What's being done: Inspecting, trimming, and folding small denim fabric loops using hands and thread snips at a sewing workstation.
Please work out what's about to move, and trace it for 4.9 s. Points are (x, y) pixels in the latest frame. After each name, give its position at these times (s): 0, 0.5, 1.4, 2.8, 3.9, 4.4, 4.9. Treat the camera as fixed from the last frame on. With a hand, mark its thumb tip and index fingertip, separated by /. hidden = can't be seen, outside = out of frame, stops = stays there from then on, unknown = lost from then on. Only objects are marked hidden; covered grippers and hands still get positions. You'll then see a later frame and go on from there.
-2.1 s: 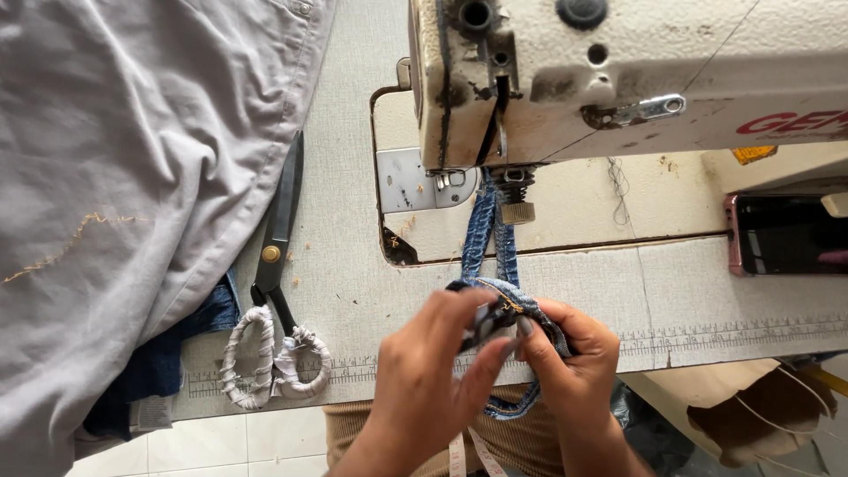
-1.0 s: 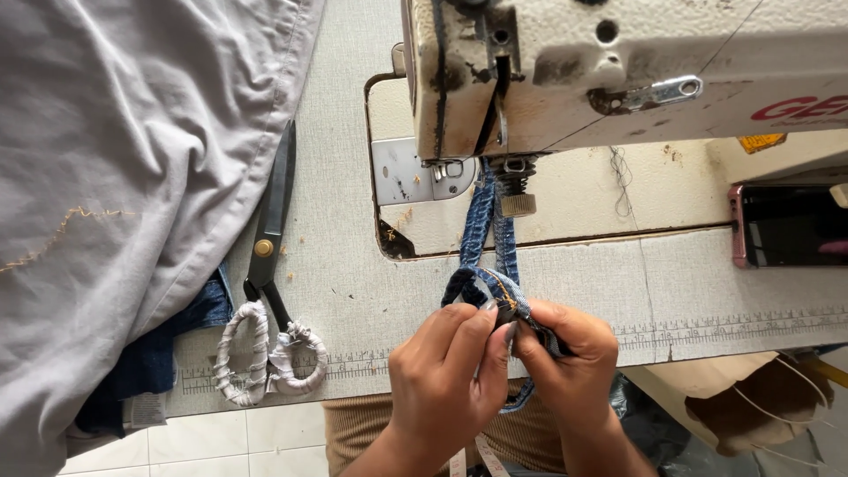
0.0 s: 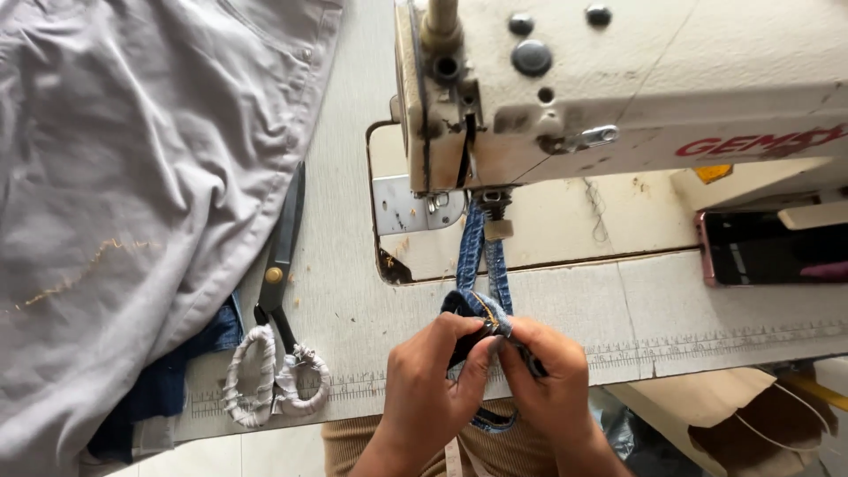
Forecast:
blue denim hem loop with orange stitching: (494, 319) (486, 329) (495, 350) (500, 322) (489, 322) (494, 321) (496, 333)
small black thread snips: (468, 343) (454, 360) (458, 363) (477, 353) (478, 349) (435, 344) (453, 332)
left hand: (488, 341)/(478, 334) (483, 351)/(463, 358) (468, 347)/(469, 341) (484, 356)/(477, 334) (480, 353)/(478, 340) (459, 337)/(442, 303) (458, 325)/(457, 312)
right hand: (500, 340)/(497, 325) (494, 350)/(485, 336) (492, 358)/(482, 343) (504, 338)/(501, 322) (496, 338)/(495, 332) (498, 338)/(494, 330) (494, 346)/(489, 338)

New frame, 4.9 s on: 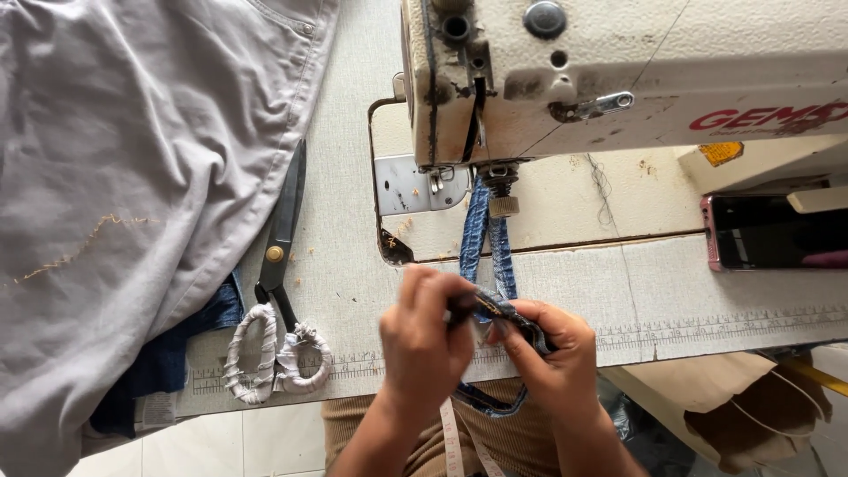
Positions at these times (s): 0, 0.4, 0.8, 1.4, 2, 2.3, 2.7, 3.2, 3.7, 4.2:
blue denim hem loop with orange stitching: (501, 311) (502, 297) (501, 297) (502, 300) (512, 309) (507, 301) (510, 297) (508, 296) (506, 302) (501, 305)
small black thread snips: (458, 310) (486, 329) (487, 325) (448, 325) (488, 330) (423, 302) (496, 323) (497, 319) (476, 336) (471, 342)
left hand: (463, 303)/(462, 290) (494, 337)/(487, 318) (494, 329)/(485, 316) (477, 304)/(474, 295) (488, 324)/(499, 300) (448, 292)/(436, 276) (499, 324)/(495, 311) (498, 318)/(495, 310) (494, 320)/(488, 316) (493, 326)/(483, 335)
right hand: (499, 325)/(493, 318) (507, 318)/(508, 299) (507, 318)/(507, 299) (501, 321)/(498, 311) (507, 324)/(502, 303) (510, 316)/(503, 314) (515, 314)/(513, 298) (511, 317)/(508, 307) (508, 321)/(509, 312) (505, 321)/(503, 312)

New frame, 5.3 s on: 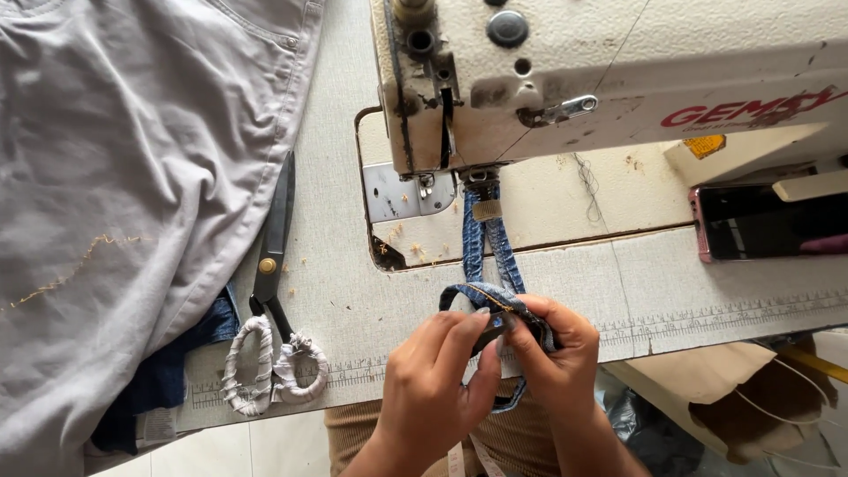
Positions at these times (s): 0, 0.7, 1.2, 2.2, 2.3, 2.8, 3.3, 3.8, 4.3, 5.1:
small black thread snips: (485, 339) (483, 329) (467, 352) (428, 311) (456, 336) (479, 341) (481, 335) (485, 332) (482, 336) (495, 321)
left hand: (492, 339)/(486, 321) (491, 329)/(484, 315) (492, 327)/(486, 331) (461, 308)/(464, 293) (478, 333)/(475, 308) (486, 339)/(480, 322) (484, 340)/(477, 324) (490, 337)/(482, 319) (491, 333)/(486, 316) (496, 327)/(489, 315)

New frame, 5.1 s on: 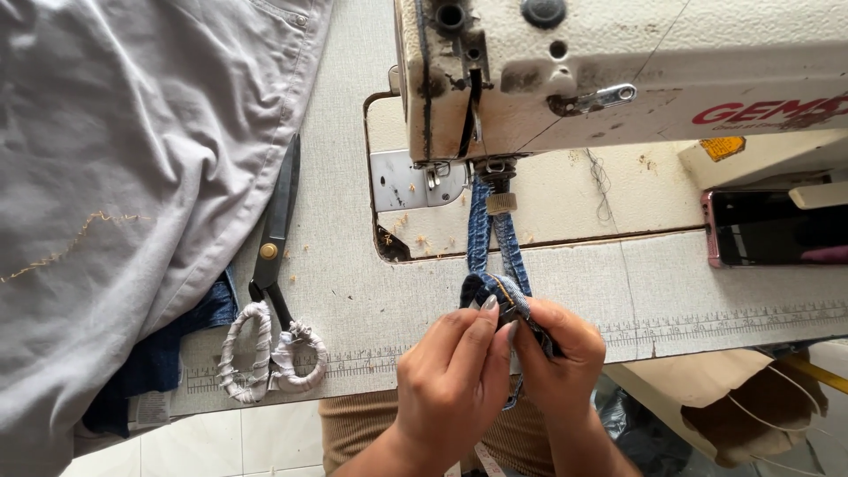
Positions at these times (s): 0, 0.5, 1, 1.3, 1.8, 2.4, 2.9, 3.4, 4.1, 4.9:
blue denim hem loop with orange stitching: (513, 299) (518, 310) (517, 311) (517, 329) (526, 283) (537, 269) (530, 257) (528, 255) (515, 254) (505, 269)
small black thread snips: (504, 319) (486, 342) (490, 334) (498, 338) (504, 283) (465, 270) (450, 263) (454, 264) (453, 262) (465, 274)
left hand: (504, 326)/(497, 313) (500, 326)/(496, 331) (491, 327)/(500, 308) (495, 318)/(491, 321) (476, 255)/(484, 257) (479, 281)/(491, 247) (453, 269)/(475, 246) (454, 267)/(479, 244) (465, 264)/(472, 242) (440, 252)/(460, 252)
right hand: (513, 319)/(518, 310) (513, 324)/(515, 314) (514, 324)/(506, 306) (513, 330)/(503, 313) (519, 279)/(499, 279) (508, 274)/(491, 270) (498, 268)/(487, 257) (496, 262)/(487, 259) (490, 259)/(483, 257) (486, 273)/(469, 255)

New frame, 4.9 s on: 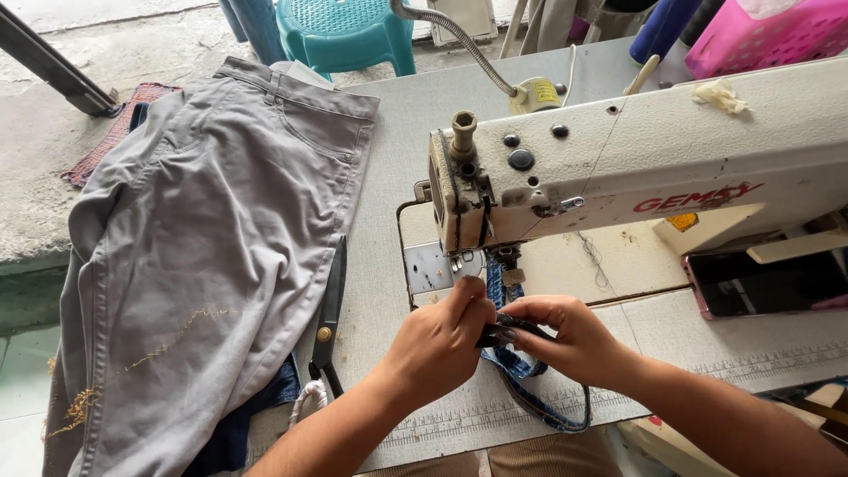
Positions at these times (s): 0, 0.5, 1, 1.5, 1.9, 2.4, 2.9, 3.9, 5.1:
blue denim hem loop with orange stitching: (523, 331) (528, 329) (520, 313) (513, 305) (511, 305) (518, 311) (518, 312) (514, 318) (506, 320)
small black thread snips: (492, 337) (496, 356) (475, 315) (492, 316) (490, 315) (499, 319) (496, 319) (498, 320) (450, 314)
left hand: (469, 320)/(485, 318) (489, 341)/(490, 337) (492, 327)/(483, 287) (495, 323)/(496, 303) (493, 320)/(494, 303) (502, 325)/(498, 305) (502, 325)/(496, 304) (493, 318)/(490, 325) (496, 332)/(494, 301)
right hand: (508, 337)/(492, 323) (519, 341)/(505, 332) (525, 322)/(513, 318) (524, 324)/(517, 312) (525, 326)/(522, 315) (516, 329)/(504, 324) (521, 321)/(504, 319) (517, 336)/(525, 352) (518, 336)/(514, 361)

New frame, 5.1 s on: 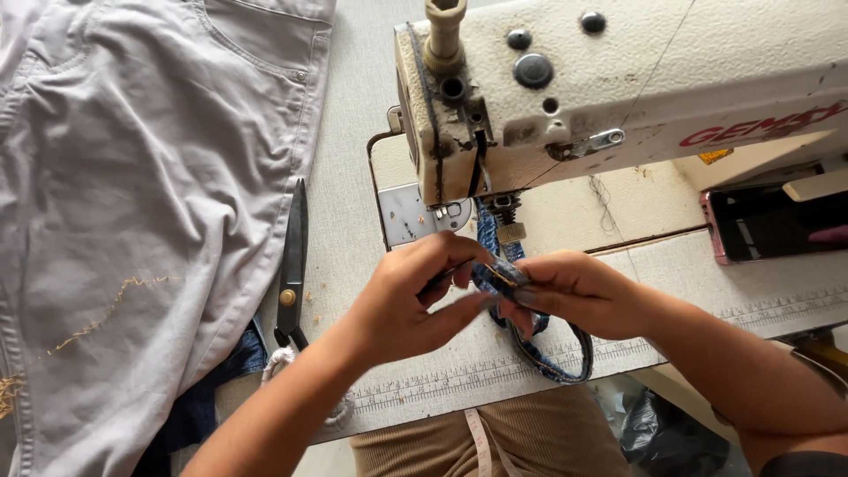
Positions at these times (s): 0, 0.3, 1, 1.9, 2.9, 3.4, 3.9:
small black thread snips: (439, 280) (486, 316) (482, 284) (488, 276) (472, 280) (436, 262) (398, 227)
left hand: (496, 300)/(494, 263) (490, 288)/(495, 288) (485, 287)/(488, 272) (486, 283)/(485, 291) (464, 267)/(467, 266) (453, 256)/(446, 252) (401, 223)/(405, 215)
right hand: (519, 296)/(514, 325) (507, 301)/(507, 326) (515, 285)/(501, 302) (503, 290)/(501, 308) (497, 286)/(491, 308) (512, 284)/(495, 296) (528, 283)/(513, 298)

